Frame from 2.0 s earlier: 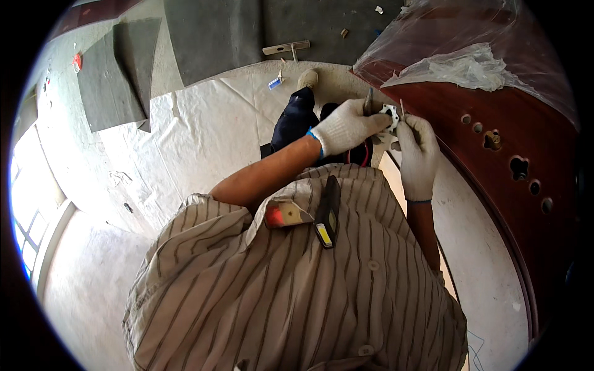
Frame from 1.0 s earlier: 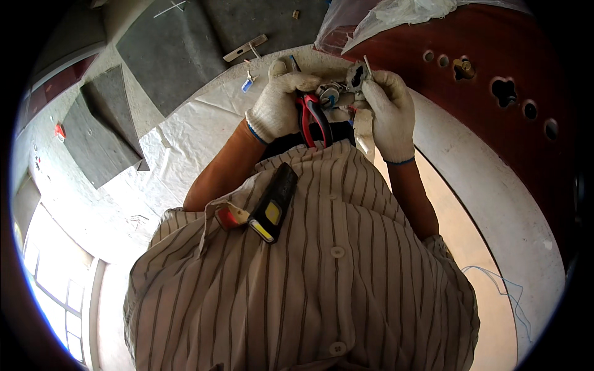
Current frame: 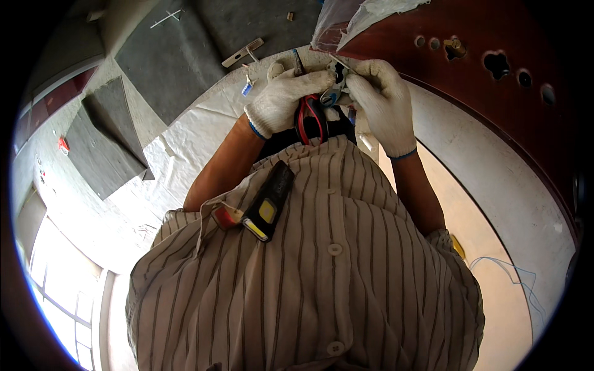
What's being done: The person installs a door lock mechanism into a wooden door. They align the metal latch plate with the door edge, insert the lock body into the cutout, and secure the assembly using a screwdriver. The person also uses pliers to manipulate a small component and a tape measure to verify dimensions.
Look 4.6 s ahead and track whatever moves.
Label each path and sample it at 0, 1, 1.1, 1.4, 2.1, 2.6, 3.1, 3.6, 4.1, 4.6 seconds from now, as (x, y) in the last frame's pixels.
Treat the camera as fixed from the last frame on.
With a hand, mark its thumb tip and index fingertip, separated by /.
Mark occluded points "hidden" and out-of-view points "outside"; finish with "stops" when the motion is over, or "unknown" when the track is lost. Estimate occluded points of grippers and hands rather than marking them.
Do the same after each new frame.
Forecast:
red and black pliers: (309, 111) (316, 125) (316, 126) (309, 124) (323, 137) (325, 143) (322, 138) (317, 134) (316, 138) (312, 134)
metal lock plate: (339, 73) (337, 82) (337, 83) (333, 87) (358, 115) (364, 120) (360, 116) (354, 109) (353, 112) (347, 109)
round metal lock knob with blue film: (329, 96) (336, 110) (336, 111) (328, 114) (338, 134) (341, 141) (338, 138) (336, 133) (334, 137) (330, 129)
long thin metal screw: (342, 63) (350, 124) (348, 124) (339, 125) (354, 144) (349, 150) (349, 148) (352, 141) (346, 141) (349, 138)
left hand: (321, 76)/(336, 73) (335, 92)/(352, 94) (333, 89)/(350, 92) (325, 90)/(339, 97) (354, 116)/(359, 122) (361, 124)/(364, 128) (358, 122)/(360, 125) (351, 116)/(355, 118) (348, 119)/(353, 123) (341, 116)/(345, 120)
right hand: (353, 77)/(352, 78) (360, 145)/(352, 139) (357, 142)/(349, 136) (345, 144)/(336, 139) (358, 159)/(360, 151) (358, 160)/(345, 162) (362, 154)/(344, 155) (368, 152)/(356, 137) (362, 148)/(344, 143) (357, 150)/(339, 155)

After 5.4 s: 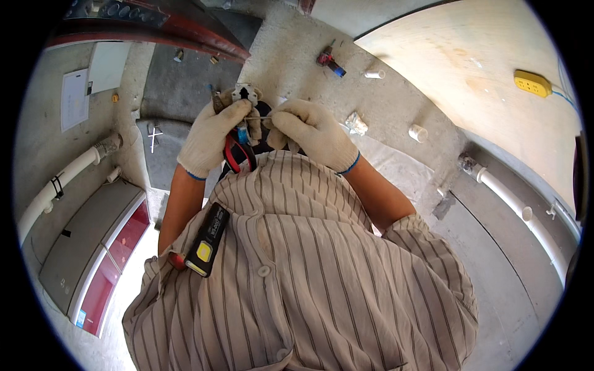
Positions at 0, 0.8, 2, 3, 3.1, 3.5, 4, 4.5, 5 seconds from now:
red and black pliers: (235, 148) (237, 143) (197, 133) (222, 132) (232, 128) (272, 140) (271, 139) (279, 136) (270, 105)
metal lock plate: (244, 94) (241, 98) (185, 84) (212, 88) (221, 85) (272, 99) (276, 106) (280, 104) (273, 89)
round metal lock knob with blue film: (243, 133) (250, 130) (197, 114) (229, 109) (238, 106) (281, 115) (329, 111) (291, 112) (280, 92)
long thin metal screw: (258, 118) (259, 114) hidden hidden hidden hidden (347, 112) (337, 98) (332, 91)
left hand: (245, 102)/(259, 100) (241, 104)/(253, 97) (181, 92)/(197, 78) (216, 90)/(225, 95) (223, 89)/(228, 96) (274, 103)/(265, 106) (276, 111)/(283, 115) (281, 107)/(287, 109) (277, 89)/(279, 91)
right hand: (277, 116)/(270, 127) (279, 115)/(271, 106) (222, 80)/(228, 81) (292, 82)/(284, 82) (276, 91)/(274, 92) (287, 119)/(290, 118) (337, 114)/(329, 120) (311, 110)/(305, 119) (331, 89)/(333, 93)

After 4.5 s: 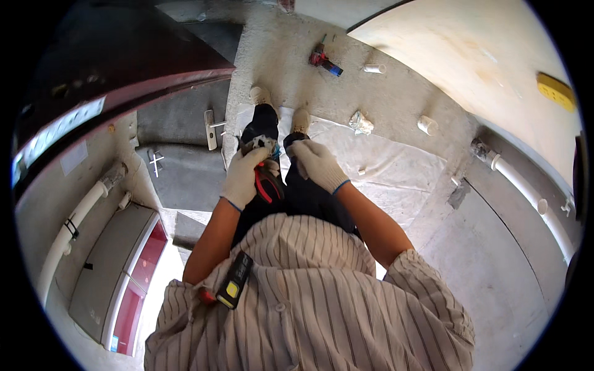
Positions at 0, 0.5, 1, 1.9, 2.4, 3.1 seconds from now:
red and black pliers: (265, 181) (260, 128) (262, 98) (212, 69) (216, 35) outside
metal lock plate: (261, 144) (261, 108) (262, 89) (198, 57) (208, 23) outside
round metal lock knob with blue film: (275, 151) (269, 110) (267, 90) (205, 53) (219, 17) outside
long thin metal screw: (334, 109) (330, 94) (320, 78) hidden hidden hidden
dark red wooden door: (102, 70) (102, 70) (102, 70) (147, 44) (120, 47) (120, 47)
left hand: (262, 148)/(270, 147) (265, 108)/(268, 109) (264, 90)/(266, 90) (200, 50)/(202, 58) (212, 20)/(216, 20) outside
right hand: (299, 142)/(295, 150) (329, 92)/(331, 96) (319, 80)/(322, 78) (245, 41)/(241, 48) (253, 16)/(246, 18) outside

